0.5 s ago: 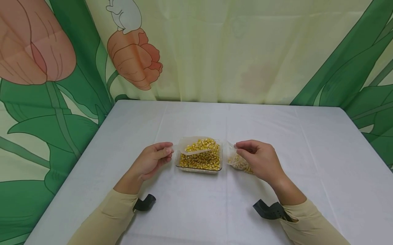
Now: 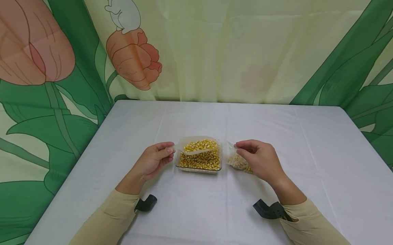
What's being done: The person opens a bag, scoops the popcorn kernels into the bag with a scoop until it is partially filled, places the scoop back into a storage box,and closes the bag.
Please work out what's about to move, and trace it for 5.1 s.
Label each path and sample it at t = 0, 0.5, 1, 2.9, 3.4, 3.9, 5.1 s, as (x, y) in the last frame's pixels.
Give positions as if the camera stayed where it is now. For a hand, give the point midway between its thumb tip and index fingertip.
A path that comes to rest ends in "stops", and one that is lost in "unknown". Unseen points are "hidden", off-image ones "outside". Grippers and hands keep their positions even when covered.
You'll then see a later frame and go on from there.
translucent plastic scoop: (197, 146) (206, 148) (211, 148) (219, 147) (215, 147) (198, 142) (176, 142)
left hand: (175, 148) (183, 147) (190, 146) (204, 146) (196, 144) (177, 140) (167, 134)

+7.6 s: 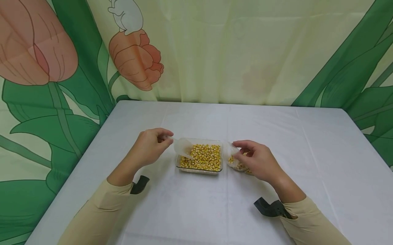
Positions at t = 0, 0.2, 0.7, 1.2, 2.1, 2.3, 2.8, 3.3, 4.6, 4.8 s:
translucent plastic scoop: (182, 146) (182, 146) (187, 149) (191, 151) (192, 152) (192, 152) (192, 150) (192, 147) (206, 144) (209, 144)
left hand: (173, 139) (173, 140) (175, 144) (179, 148) (179, 149) (178, 149) (175, 147) (172, 145) (184, 141) (187, 141)

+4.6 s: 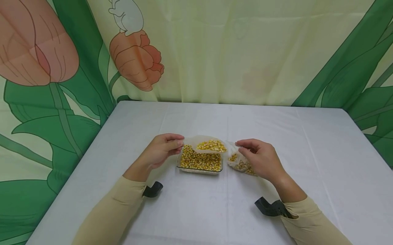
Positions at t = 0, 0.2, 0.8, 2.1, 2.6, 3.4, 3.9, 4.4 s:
translucent plastic scoop: (206, 144) (209, 144) (213, 146) (219, 148) (217, 147) (217, 146) (215, 146) (205, 145)
left hand: (184, 141) (187, 141) (192, 143) (204, 145) (202, 143) (201, 142) (196, 141) (184, 140)

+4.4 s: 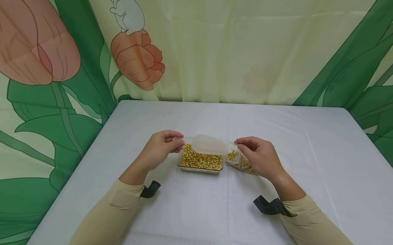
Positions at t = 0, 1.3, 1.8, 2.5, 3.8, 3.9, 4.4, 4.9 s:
translucent plastic scoop: (206, 144) (182, 148) (187, 152) (189, 156) (191, 157) (191, 157) (191, 154) (194, 151)
left hand: (185, 139) (170, 132) (176, 139) (176, 148) (179, 151) (179, 151) (177, 150) (176, 147)

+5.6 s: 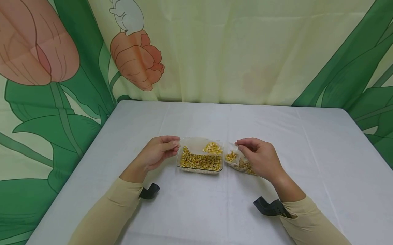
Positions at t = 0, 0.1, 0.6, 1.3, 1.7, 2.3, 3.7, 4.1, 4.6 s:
translucent plastic scoop: (200, 146) (201, 146) (212, 146) (218, 147) (219, 147) (217, 145) (210, 144) (199, 144) (187, 145)
left hand: (180, 142) (181, 142) (191, 142) (200, 144) (202, 143) (200, 140) (191, 138) (180, 135) (172, 136)

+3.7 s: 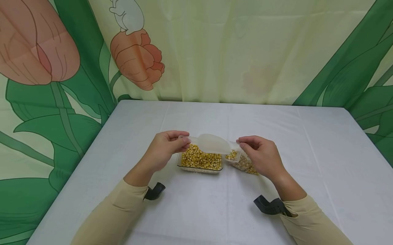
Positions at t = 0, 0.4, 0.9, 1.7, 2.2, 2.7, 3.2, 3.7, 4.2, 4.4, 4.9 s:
translucent plastic scoop: (210, 144) (200, 143) (188, 144) (192, 149) (196, 151) (197, 153) (197, 153) (198, 153) (200, 151) (200, 150) (199, 147)
left hand: (191, 138) (180, 135) (172, 136) (179, 142) (183, 147) (183, 149) (184, 149) (183, 148) (182, 147) (181, 147) (179, 145)

